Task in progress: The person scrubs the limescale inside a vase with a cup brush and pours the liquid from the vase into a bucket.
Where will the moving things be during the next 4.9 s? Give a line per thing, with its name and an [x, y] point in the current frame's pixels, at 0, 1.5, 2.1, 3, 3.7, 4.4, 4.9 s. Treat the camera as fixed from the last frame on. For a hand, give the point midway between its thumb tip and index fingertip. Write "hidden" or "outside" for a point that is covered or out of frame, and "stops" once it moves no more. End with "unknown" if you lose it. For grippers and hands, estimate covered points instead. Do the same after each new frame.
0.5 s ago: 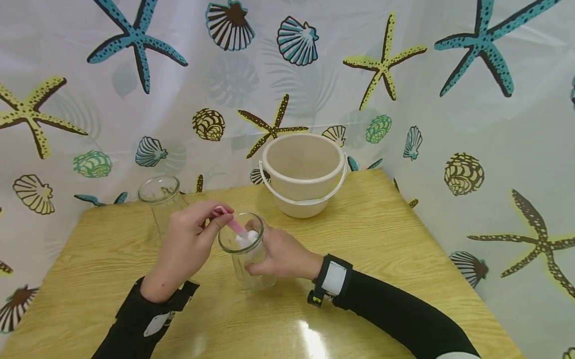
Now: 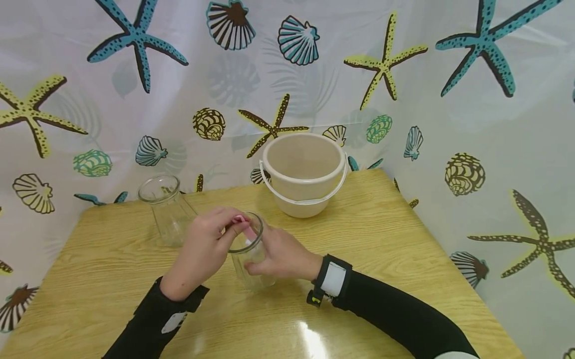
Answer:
pink cup brush with white sponge head: [250, 239] [241, 231] [240, 242] [243, 241] [246, 252] [249, 239] [250, 245]
left hand: [252, 224] [242, 218] [242, 224] [244, 222] [244, 232] [253, 220] [250, 229]

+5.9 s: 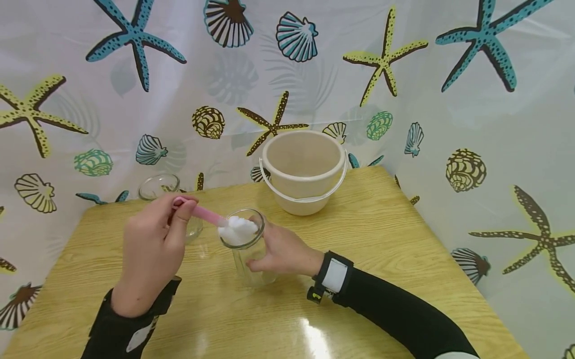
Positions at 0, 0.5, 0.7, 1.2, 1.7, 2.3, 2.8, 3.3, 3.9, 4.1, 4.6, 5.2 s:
clear glass vase: [252, 249] [252, 250] [252, 250] [252, 249] [253, 249] [252, 249] [253, 249] [253, 249] [254, 249] [253, 248] [248, 226] [248, 186]
pink cup brush with white sponge head: [216, 218] [185, 204] [189, 204] [199, 221] [204, 247] [223, 263] [225, 269] stops
left hand: [201, 202] [172, 201] [181, 207] [203, 224] [220, 243] [231, 279] [234, 290] [243, 278] [261, 246] [260, 246] [251, 225] [244, 187]
right hand: [250, 241] [251, 241] [251, 241] [252, 242] [253, 241] [253, 242] [253, 242] [253, 242] [253, 240] [252, 239] [248, 217] [251, 170]

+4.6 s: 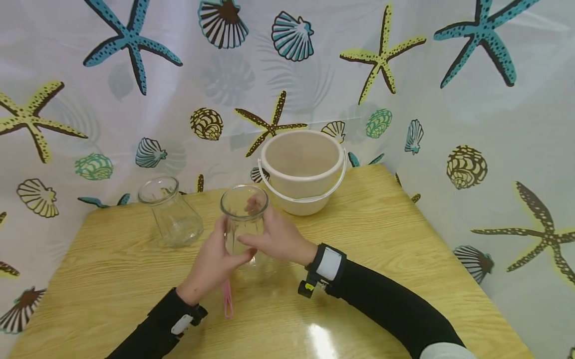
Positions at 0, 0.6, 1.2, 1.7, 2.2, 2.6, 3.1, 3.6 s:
clear glass vase: [246, 227] [245, 187] [247, 164] [254, 158] [258, 154] [246, 152] [231, 171] hidden
left hand: [250, 226] [242, 188] [248, 157] [256, 146] [262, 143] [246, 148] [229, 170] unknown
right hand: [246, 218] [248, 171] [254, 151] [260, 142] [267, 139] [253, 139] [233, 159] unknown

